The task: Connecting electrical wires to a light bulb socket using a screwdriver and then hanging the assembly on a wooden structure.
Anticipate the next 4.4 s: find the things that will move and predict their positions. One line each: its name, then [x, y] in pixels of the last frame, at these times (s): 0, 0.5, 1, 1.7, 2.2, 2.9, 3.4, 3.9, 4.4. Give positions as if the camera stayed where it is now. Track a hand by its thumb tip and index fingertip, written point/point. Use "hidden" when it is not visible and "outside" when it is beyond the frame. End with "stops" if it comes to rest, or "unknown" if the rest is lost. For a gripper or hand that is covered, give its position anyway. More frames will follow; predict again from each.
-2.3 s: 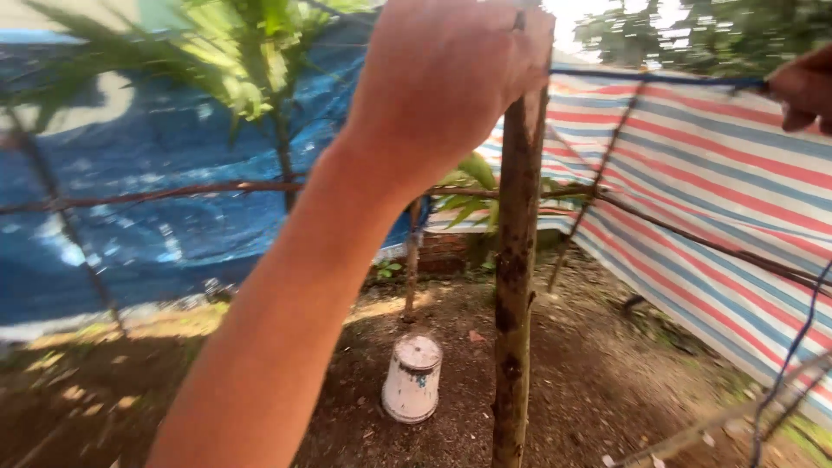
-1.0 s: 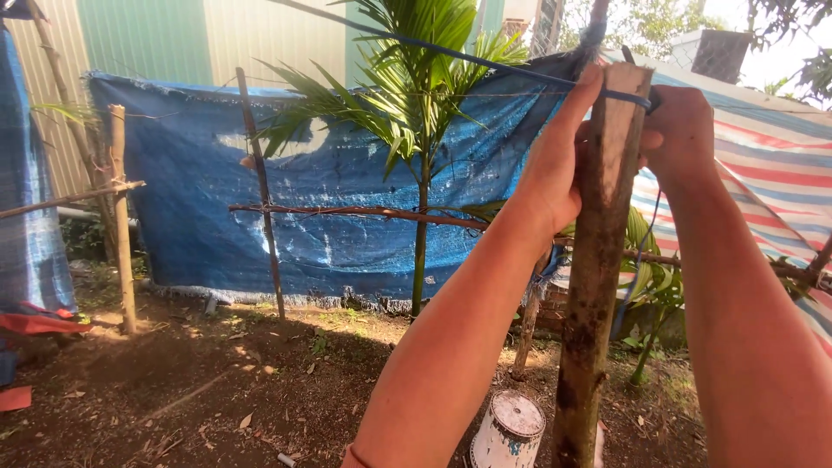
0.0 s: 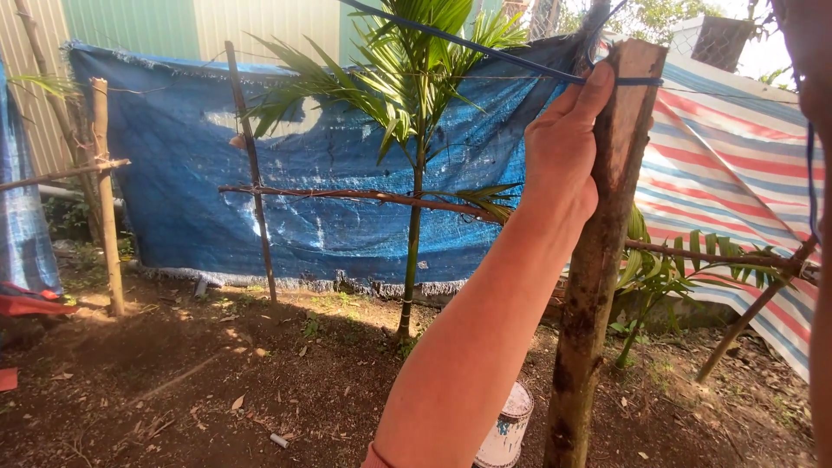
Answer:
blue electrical wire: [630, 82] [632, 81] [624, 87] [614, 87] [636, 84] [627, 79] [637, 80] [635, 81] [632, 85]
pale pink light bulb socket: hidden hidden hidden hidden [672, 310] [646, 237] [643, 299] [654, 256] [830, 350]
black-handled screwdriver: [702, 153] [751, 238] [604, 345] [736, 200] [814, 113] outside outside outside outside
left hand: [604, 77]/[605, 70] [594, 85]/[598, 64] [601, 104]/[606, 66] [587, 111]/[590, 69] [605, 90]/[608, 71] [609, 93]/[609, 68] [607, 95]/[611, 71] [603, 97]/[600, 88] [592, 100]/[593, 84]
right hand: [777, 67]/[768, 61] [687, 238]/[675, 207] [559, 349]/[541, 304] [554, 273]/[552, 286] [757, 99]/[754, 126] [599, 26]/[613, 20] [647, 24]/[644, 30] outside outside/[824, 47]

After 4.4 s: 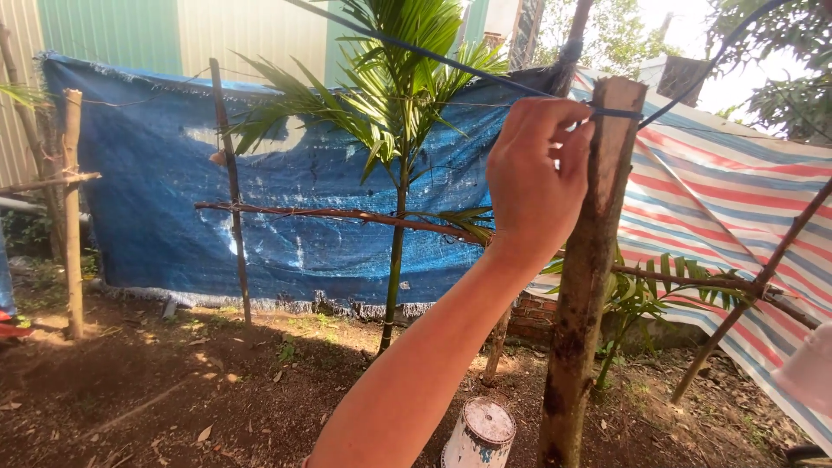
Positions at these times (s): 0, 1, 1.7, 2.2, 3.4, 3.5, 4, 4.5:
blue electrical wire: [616, 113] [621, 110] [614, 105] [619, 111] [634, 85] [646, 85] [626, 113] [624, 111]
pale pink light bulb socket: [809, 371] [670, 321] [621, 314] [499, 348] [545, 380] [642, 416] [524, 353] [682, 350]
black-handled screwdriver: [744, 35] [770, 85] [739, 94] [739, 86] [698, 101] [723, 105] [690, 70] [684, 65]
left hand: [585, 126]/[585, 110] [565, 46]/[571, 42] [564, 53]/[578, 54] [561, 59]/[581, 40] [619, 82]/[634, 68] [652, 83]/[640, 77] [611, 69]/[606, 61] [583, 54]/[584, 56]
right hand: [803, 99]/[786, 84] [701, 96]/[681, 83] [656, 111]/[642, 102] [647, 93]/[641, 91] [626, 98]/[647, 80] [622, 92]/[660, 86] [654, 86]/[644, 119] [650, 92]/[633, 98]

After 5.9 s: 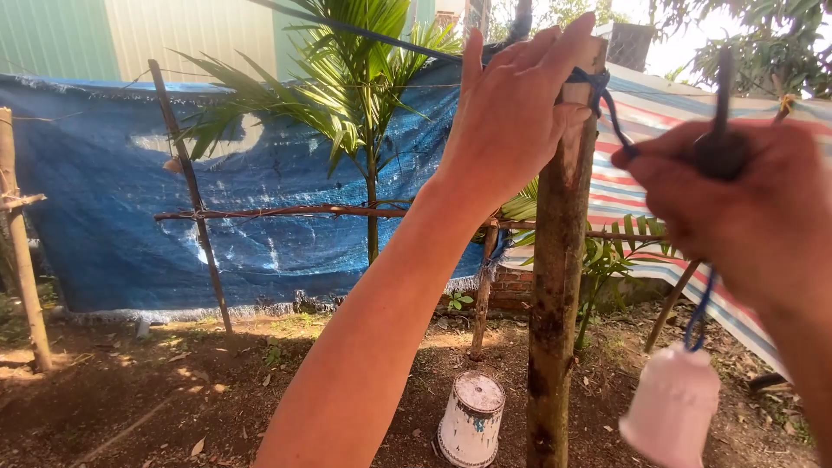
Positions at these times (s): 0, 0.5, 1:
blue electrical wire: [598, 86] [567, 147] hidden
pale pink light bulb socket: [671, 406] [548, 383] hidden
black-handled screwdriver: [720, 146] [612, 207] [562, 466]
left hand: [580, 107]/[587, 16] [612, 132]/[594, 94] unknown
right hand: [635, 163]/[624, 165] [561, 198]/[552, 194] [550, 454]/[561, 384]

